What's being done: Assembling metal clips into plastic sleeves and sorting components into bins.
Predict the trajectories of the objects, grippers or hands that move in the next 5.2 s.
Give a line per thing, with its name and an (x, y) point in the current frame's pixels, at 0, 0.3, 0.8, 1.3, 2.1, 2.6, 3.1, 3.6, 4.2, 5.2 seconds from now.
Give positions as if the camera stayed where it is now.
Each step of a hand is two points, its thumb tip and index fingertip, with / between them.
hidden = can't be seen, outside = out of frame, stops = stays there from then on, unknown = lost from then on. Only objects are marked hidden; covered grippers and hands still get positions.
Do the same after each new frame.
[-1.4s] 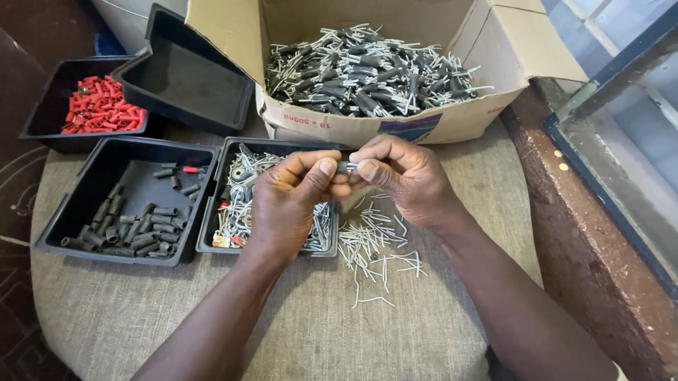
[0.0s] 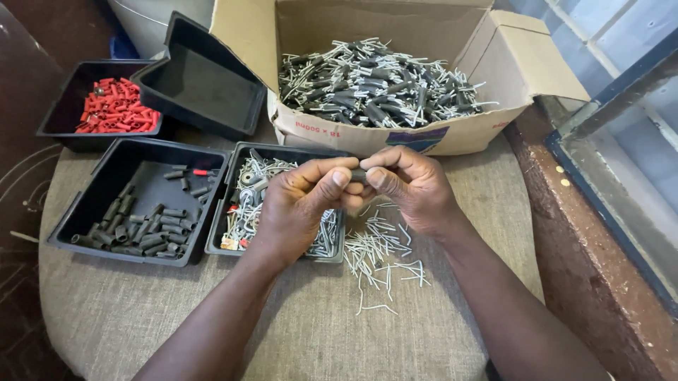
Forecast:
dark grey plastic sleeve: (358, 175) (360, 176) (365, 177) (378, 163) (402, 138) (396, 142) (412, 136) (409, 135) (407, 134) (402, 135)
left hand: (344, 173)/(354, 160) (347, 177)/(354, 162) (354, 177)/(361, 164) (298, 143)/(325, 147) (362, 201)/(365, 195) (373, 211)/(376, 193) (109, 174)/(126, 158) (157, 180)/(176, 167) (174, 175)/(181, 173) (122, 194)/(131, 193)
right hand: (374, 172)/(369, 167) (373, 172)/(368, 168) (369, 186)/(367, 166) (385, 98)/(389, 87) (369, 113)/(363, 113) (365, 120)/(360, 118) (376, 113)/(376, 106) (375, 115)/(372, 111) (373, 117)/(371, 114) (370, 121)/(363, 120)

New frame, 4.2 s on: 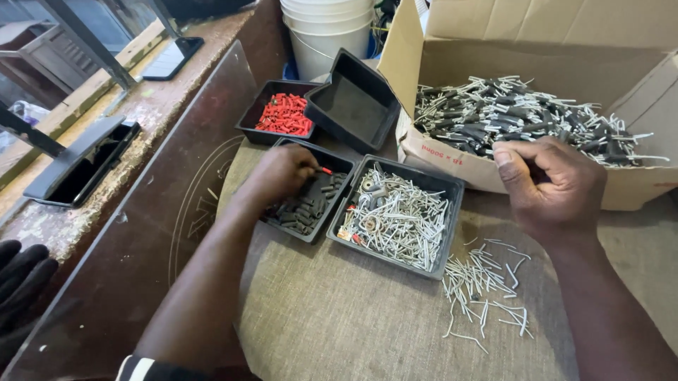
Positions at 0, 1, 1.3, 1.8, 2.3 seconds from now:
dark grey plastic sleeve: (537, 173) (531, 172) (539, 177) (510, 255) (496, 255)
left hand: (310, 172)/(315, 172) (274, 179)/(279, 180) (344, 178)/(350, 163) (447, 215)/(458, 197) (435, 204)/(457, 193)
right hand: (503, 151)/(501, 148) (500, 154)/(492, 153) (499, 162)/(496, 163) (494, 263)/(495, 271) (479, 252)/(474, 256)

